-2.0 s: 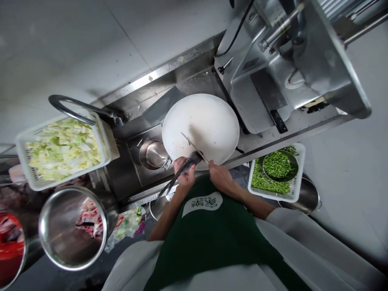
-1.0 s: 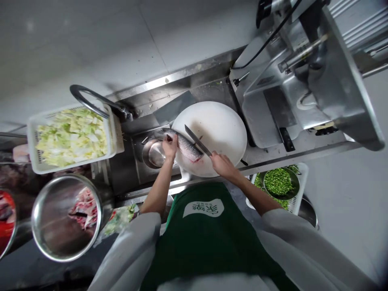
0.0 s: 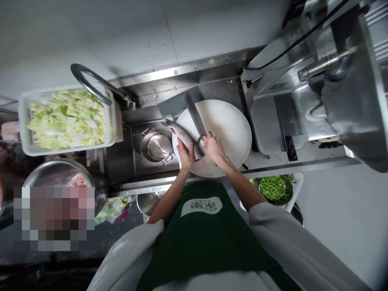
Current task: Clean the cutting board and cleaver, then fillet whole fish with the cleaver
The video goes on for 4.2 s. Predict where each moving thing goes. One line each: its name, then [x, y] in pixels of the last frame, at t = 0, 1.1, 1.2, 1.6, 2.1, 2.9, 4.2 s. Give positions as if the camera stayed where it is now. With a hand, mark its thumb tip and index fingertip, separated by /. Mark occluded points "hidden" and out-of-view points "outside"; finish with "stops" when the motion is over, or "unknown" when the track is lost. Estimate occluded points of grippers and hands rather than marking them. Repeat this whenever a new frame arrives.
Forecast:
steel cleaver: [197, 117] [196, 129] [205, 129] [242, 128] [235, 135] hidden hidden
small dark fish fin: hidden hidden [213, 150] [213, 150] [226, 153] hidden hidden
left hand: [191, 144]/[178, 138] [192, 146]/[177, 137] [192, 147]/[177, 136] [209, 144]/[202, 142] [217, 155]/[220, 152] [106, 242]/[104, 252] unknown
right hand: [204, 139]/[205, 138] [201, 145]/[200, 146] unknown

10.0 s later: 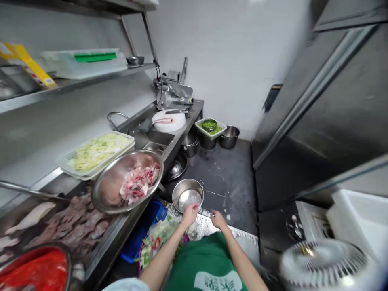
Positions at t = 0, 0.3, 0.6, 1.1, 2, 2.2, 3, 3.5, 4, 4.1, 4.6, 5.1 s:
steel cleaver: [173, 112] [173, 112] [173, 112] [173, 112] [174, 110] [173, 110] [178, 108] [170, 108] [166, 108] [167, 110] [172, 111] [170, 103]
headless fish body: [164, 120] [164, 120] [164, 120] [165, 119] [163, 122] [162, 123] [168, 118] [172, 117] stops
left hand: [197, 210]/[200, 210] [197, 154]/[199, 154] [187, 136]/[188, 136] [164, 118]/[162, 121] [162, 123]/[160, 124] [162, 125]/[162, 126] [171, 120]/[167, 118] [172, 119]/[170, 120] stops

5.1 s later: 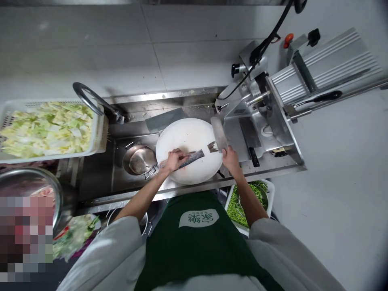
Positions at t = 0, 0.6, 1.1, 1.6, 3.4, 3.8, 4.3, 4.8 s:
steel cleaver: [219, 133] [241, 164] [210, 152] [209, 152] [223, 159] [225, 161] [228, 165] [229, 165]
headless fish body: [188, 159] [181, 162] [181, 162] [181, 162] [195, 159] [196, 160] [201, 151] [210, 155]
fish tail piece: [212, 147] [203, 144] [94, 249] hidden hidden hidden hidden hidden
left hand: [189, 156]/[188, 156] [199, 148]/[200, 147] [110, 228]/[110, 239] [56, 252]/[58, 253] [194, 163]/[197, 164] [200, 171]/[204, 168] [195, 151]/[197, 152] [207, 157]/[209, 153]
right hand: [224, 151]/[226, 151] [242, 181]/[242, 182] [220, 163]/[225, 163] [218, 163]/[223, 166] [226, 172]/[226, 173] [227, 175]/[227, 176] [229, 179]/[228, 181] [229, 180]/[229, 182]

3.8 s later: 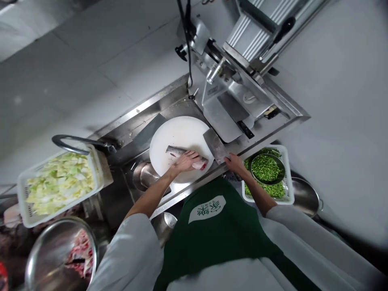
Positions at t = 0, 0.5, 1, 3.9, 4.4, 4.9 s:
steel cleaver: [216, 146] [219, 149] [220, 150] [201, 138] [203, 147] [193, 145]
headless fish body: [189, 158] [191, 147] [199, 147] [194, 154] stops
left hand: [197, 165]/[200, 161] [185, 149]/[188, 149] [198, 150]/[199, 145] [182, 148]/[174, 142] stops
right hand: [225, 158]/[226, 160] [229, 162]/[230, 164] [229, 162]/[230, 164] [213, 151]/[215, 154] [215, 158]/[219, 160] [209, 159]/[212, 162]

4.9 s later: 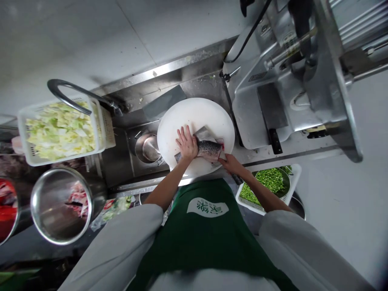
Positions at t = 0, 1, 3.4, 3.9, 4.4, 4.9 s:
steel cleaver: [207, 138] [215, 149] [188, 144] [187, 148] [182, 145] [180, 145]
headless fish body: [203, 150] [199, 152] [191, 153] [188, 156] [183, 157] [191, 156]
left hand: [194, 138]/[188, 127] [207, 140]/[205, 134] [183, 170]/[184, 157] [182, 172]/[182, 159] [190, 150]/[193, 139] [201, 154]/[208, 140]
right hand: [220, 160]/[222, 164] [218, 158]/[220, 160] [202, 162]/[205, 166] [199, 165]/[201, 163] [191, 160]/[193, 159] [192, 162]/[194, 161]

